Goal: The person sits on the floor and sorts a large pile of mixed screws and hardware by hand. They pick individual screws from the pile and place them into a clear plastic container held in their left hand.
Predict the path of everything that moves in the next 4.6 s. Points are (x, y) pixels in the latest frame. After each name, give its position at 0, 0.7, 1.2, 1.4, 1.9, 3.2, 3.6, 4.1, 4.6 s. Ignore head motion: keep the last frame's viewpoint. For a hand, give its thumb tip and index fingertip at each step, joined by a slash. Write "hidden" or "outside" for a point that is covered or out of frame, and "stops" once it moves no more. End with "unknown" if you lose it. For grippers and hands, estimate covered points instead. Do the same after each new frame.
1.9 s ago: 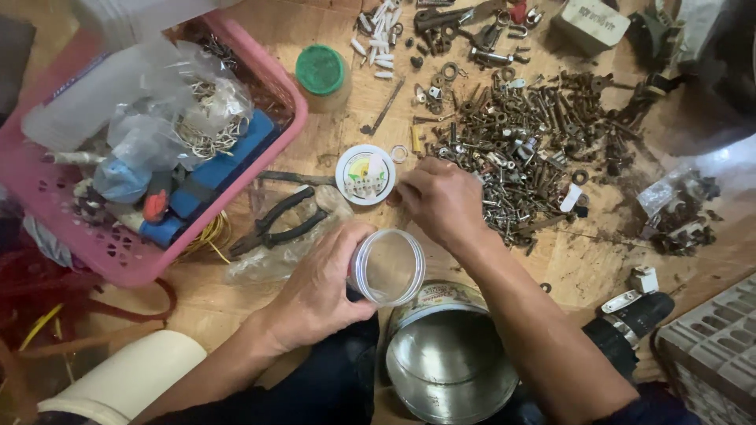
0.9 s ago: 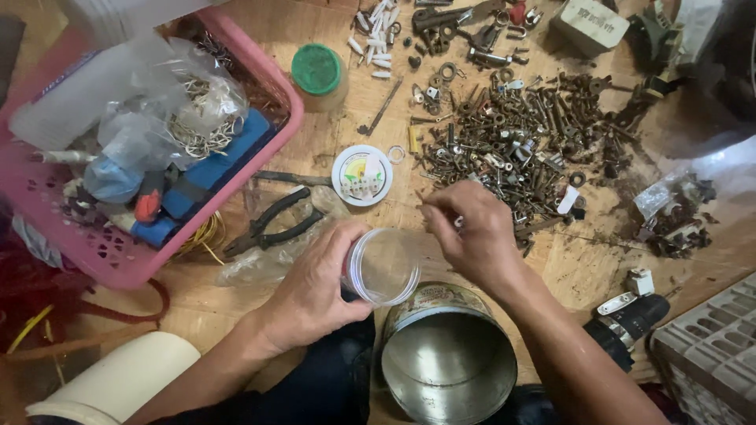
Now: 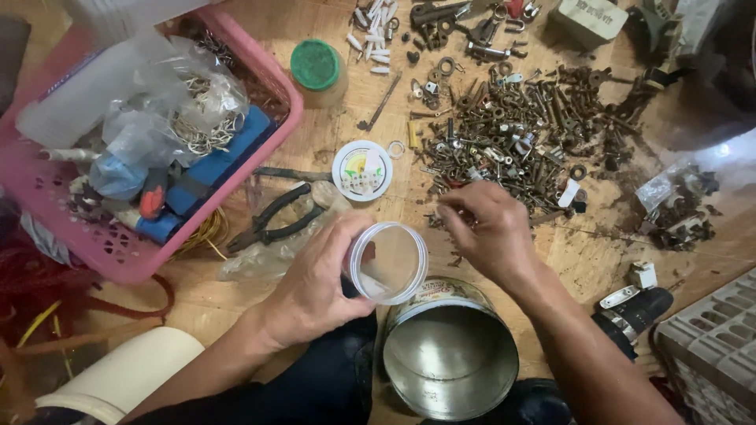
right hand: (442, 209)/(440, 204) (444, 219)/(446, 210) (445, 215)/(445, 199) (453, 223)/(451, 208) (479, 202)/(486, 175) (478, 227)/(479, 228) (463, 225)/(468, 223) (467, 226)/(465, 221) (444, 208)/(449, 208)

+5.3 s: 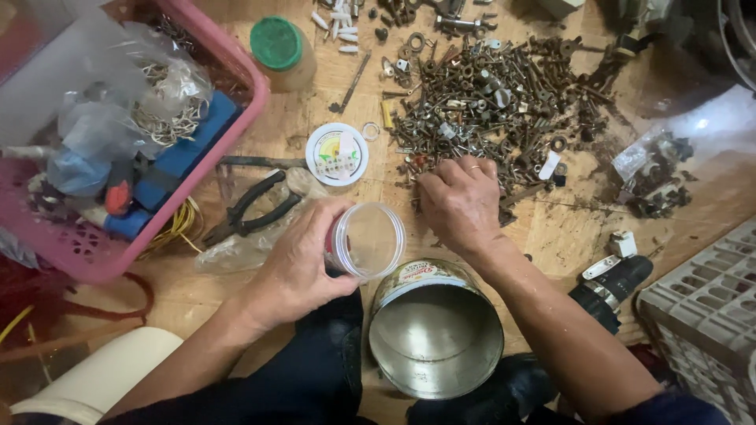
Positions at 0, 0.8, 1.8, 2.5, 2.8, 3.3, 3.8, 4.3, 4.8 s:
right hand: (427, 179)/(426, 188) (410, 179)/(415, 187) (402, 221)/(396, 219) (424, 198)/(430, 198) (438, 193)/(432, 194) (428, 202)/(434, 206) (427, 198)/(430, 203) (407, 228)/(400, 223) (413, 203)/(419, 203)

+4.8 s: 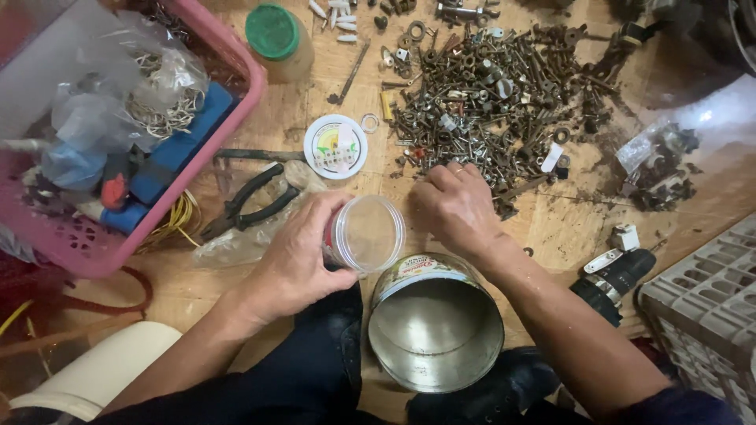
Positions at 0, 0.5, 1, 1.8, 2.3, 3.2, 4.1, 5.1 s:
right hand: (412, 197)/(418, 197) (415, 195)/(411, 193) (419, 213)/(421, 215) (466, 191)/(463, 184) (443, 215)/(453, 215) (457, 200)/(452, 196) (456, 196)/(456, 196) (458, 168)/(458, 166)

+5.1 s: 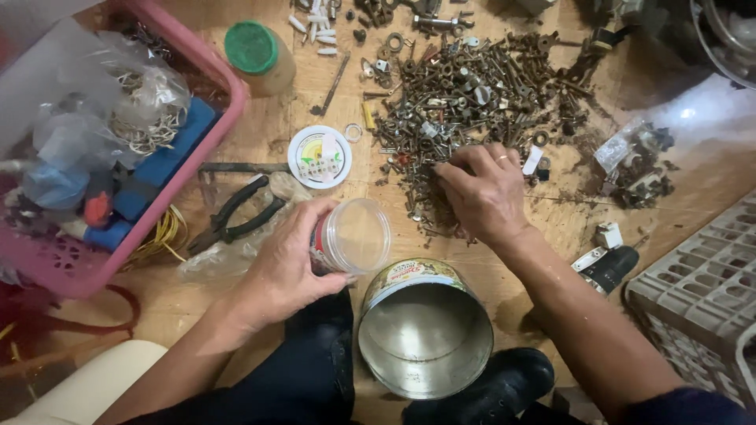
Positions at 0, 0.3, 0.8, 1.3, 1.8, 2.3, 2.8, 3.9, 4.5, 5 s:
right hand: (441, 174)/(441, 172) (444, 167)/(446, 173) (437, 187)/(431, 187) (408, 201)/(409, 197) (439, 166)/(448, 153) (442, 164)/(448, 156) (447, 176)/(452, 174) (406, 208)/(409, 200) (396, 210)/(399, 192) (454, 179)/(456, 163)

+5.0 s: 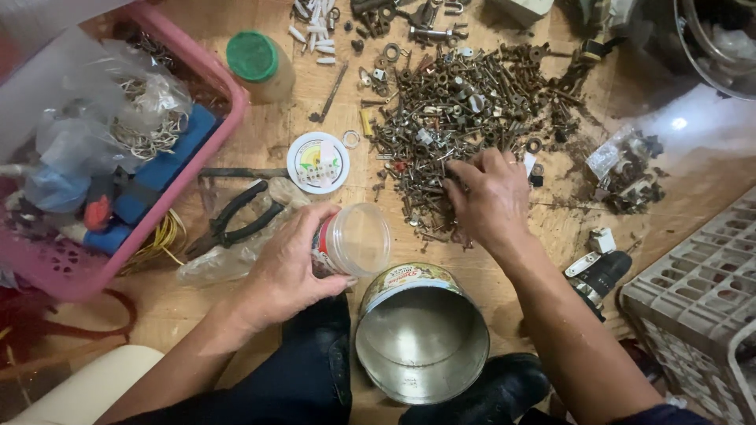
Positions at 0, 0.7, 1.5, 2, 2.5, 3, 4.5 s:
small silver screw: hidden hidden hidden hidden (436, 185) (444, 170) hidden
right hand: (450, 184)/(451, 169) (441, 177)/(444, 174) (431, 197)/(433, 192) (436, 193)/(443, 189) (428, 193)/(431, 185) (447, 182)/(447, 174) (466, 155)/(463, 148)

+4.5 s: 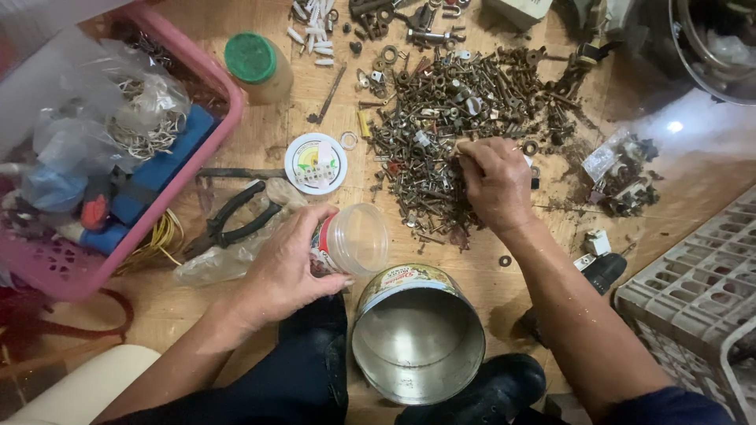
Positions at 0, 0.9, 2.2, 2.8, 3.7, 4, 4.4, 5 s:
clear plastic jar: (351, 241) (351, 239) (351, 241) (359, 239) (392, 239) (382, 233) (383, 235) (386, 240)
left hand: (343, 284)/(336, 211) (341, 284)/(335, 209) (342, 285)/(337, 212) (353, 280)/(353, 210) (386, 280)/(388, 205) (376, 270)/(378, 207) (376, 272)/(377, 211) (378, 275)/(382, 212)
right hand: (463, 156)/(461, 149) (457, 180)/(450, 168) (479, 195)/(477, 187) (497, 189)/(500, 181) (448, 225)/(443, 211) (472, 231)/(472, 219) (462, 222)/(469, 219) (441, 240)/(439, 238)

